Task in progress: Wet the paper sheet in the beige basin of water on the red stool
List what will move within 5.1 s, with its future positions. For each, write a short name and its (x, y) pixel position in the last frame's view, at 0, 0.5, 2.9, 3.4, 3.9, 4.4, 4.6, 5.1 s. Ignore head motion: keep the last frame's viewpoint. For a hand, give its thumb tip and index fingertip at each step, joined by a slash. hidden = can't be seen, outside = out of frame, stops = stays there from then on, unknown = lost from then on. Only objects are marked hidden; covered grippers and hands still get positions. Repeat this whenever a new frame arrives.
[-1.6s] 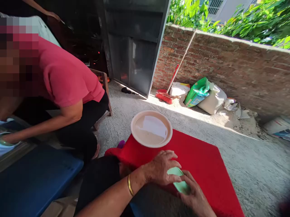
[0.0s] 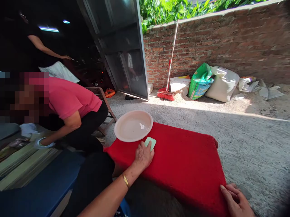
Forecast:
light green scrub brush: (149, 146) (193, 151) (177, 129) (170, 127) (170, 132) (204, 139) (204, 139) (175, 129)
left hand: (152, 149)/(151, 141) (198, 159)/(195, 149) (181, 133)/(177, 128) (173, 130)/(170, 126) (174, 136)/(170, 130) (211, 145)/(205, 139) (208, 144)/(203, 139) (179, 133)/(176, 129)
right hand: (222, 185)/(225, 188) (220, 185)/(223, 187) (202, 172)/(195, 164) (198, 171)/(190, 164) (197, 170)/(189, 163) (198, 169)/(193, 163) (199, 170)/(191, 164) (196, 168)/(191, 161)

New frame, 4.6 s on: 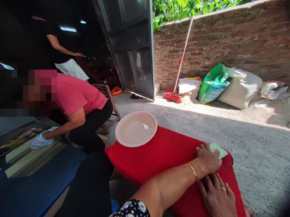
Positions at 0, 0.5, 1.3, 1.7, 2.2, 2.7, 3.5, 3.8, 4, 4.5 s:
light green scrub brush: (216, 152) (181, 137) (169, 134) (213, 151) (185, 139) (174, 139) (171, 146) (171, 149) (211, 176) (153, 148)
left hand: (222, 160)/(215, 152) (186, 142)/(182, 136) (175, 138)/(171, 134) (220, 159)/(212, 151) (191, 144)/(186, 139) (178, 144)/(175, 138) (175, 152)/(171, 145) (176, 156)/(172, 148) (219, 189)/(210, 173) (156, 154)/(154, 146)
right hand: (208, 190)/(198, 180) (205, 186)/(198, 176) (203, 186)/(196, 177) (207, 188)/(198, 178) (201, 181)/(201, 173) (209, 181)/(208, 177) (216, 181)/(215, 177) (221, 182)/(218, 178) (229, 186)/(225, 181) (228, 185)/(223, 180)

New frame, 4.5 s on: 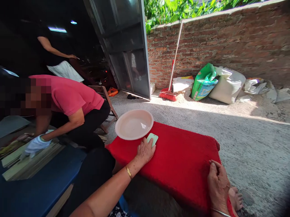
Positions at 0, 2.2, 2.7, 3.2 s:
light green scrub brush: (151, 141) (143, 159) (150, 156) (122, 150)
left hand: (154, 145)/(152, 139) (143, 169)/(144, 157) (150, 164)/(150, 153) (124, 155)/(126, 147)

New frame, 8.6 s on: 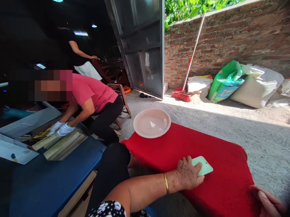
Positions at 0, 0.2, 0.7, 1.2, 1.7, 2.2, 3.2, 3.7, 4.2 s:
light green scrub brush: (200, 167) (170, 147) (211, 165) (180, 152) (224, 179) (163, 160) (229, 195) (249, 198) (251, 183)
left hand: (203, 177)/(198, 162) (174, 156)/(172, 146) (214, 175)/(207, 160) (184, 160)/(181, 149) (230, 193)/(219, 175) (160, 170)/(160, 158) (165, 160)/(168, 148) (164, 163)/(167, 148) (165, 164)/(167, 148)

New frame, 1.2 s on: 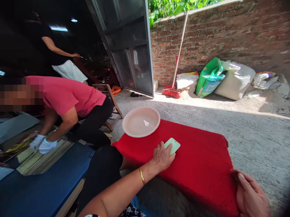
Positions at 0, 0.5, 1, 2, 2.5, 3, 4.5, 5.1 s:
light green scrub brush: (170, 147) (209, 167) (154, 158) (214, 180) (230, 181) (231, 167) (197, 140) (212, 139)
left hand: (174, 154)/(171, 145) (214, 179)/(205, 164) (151, 167)/(151, 156) (157, 157)/(159, 145) (156, 160)/(158, 145) (156, 161)/(158, 145) (155, 175)/(159, 152) (156, 174)/(160, 153)

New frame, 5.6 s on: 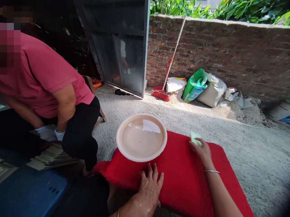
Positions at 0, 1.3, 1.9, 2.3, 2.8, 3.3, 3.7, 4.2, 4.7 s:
light green scrub brush: (196, 140) (178, 139) (231, 164) (161, 161) (149, 176) (226, 196) (163, 191) (197, 203) (241, 200)
left hand: (162, 206)/(163, 173) (160, 204)/(162, 173) (159, 207)/(162, 173) (132, 142)/(137, 136) (128, 140)/(122, 129) (126, 138)/(120, 129) stops
right hand: (190, 142)/(194, 141) (173, 141)/(177, 138) (219, 158)/(227, 162) (157, 168)/(159, 161) (147, 184)/(150, 173) (214, 194)/(222, 196) (163, 203)/(164, 189) (191, 212)/(194, 202) (225, 191)/(233, 194)

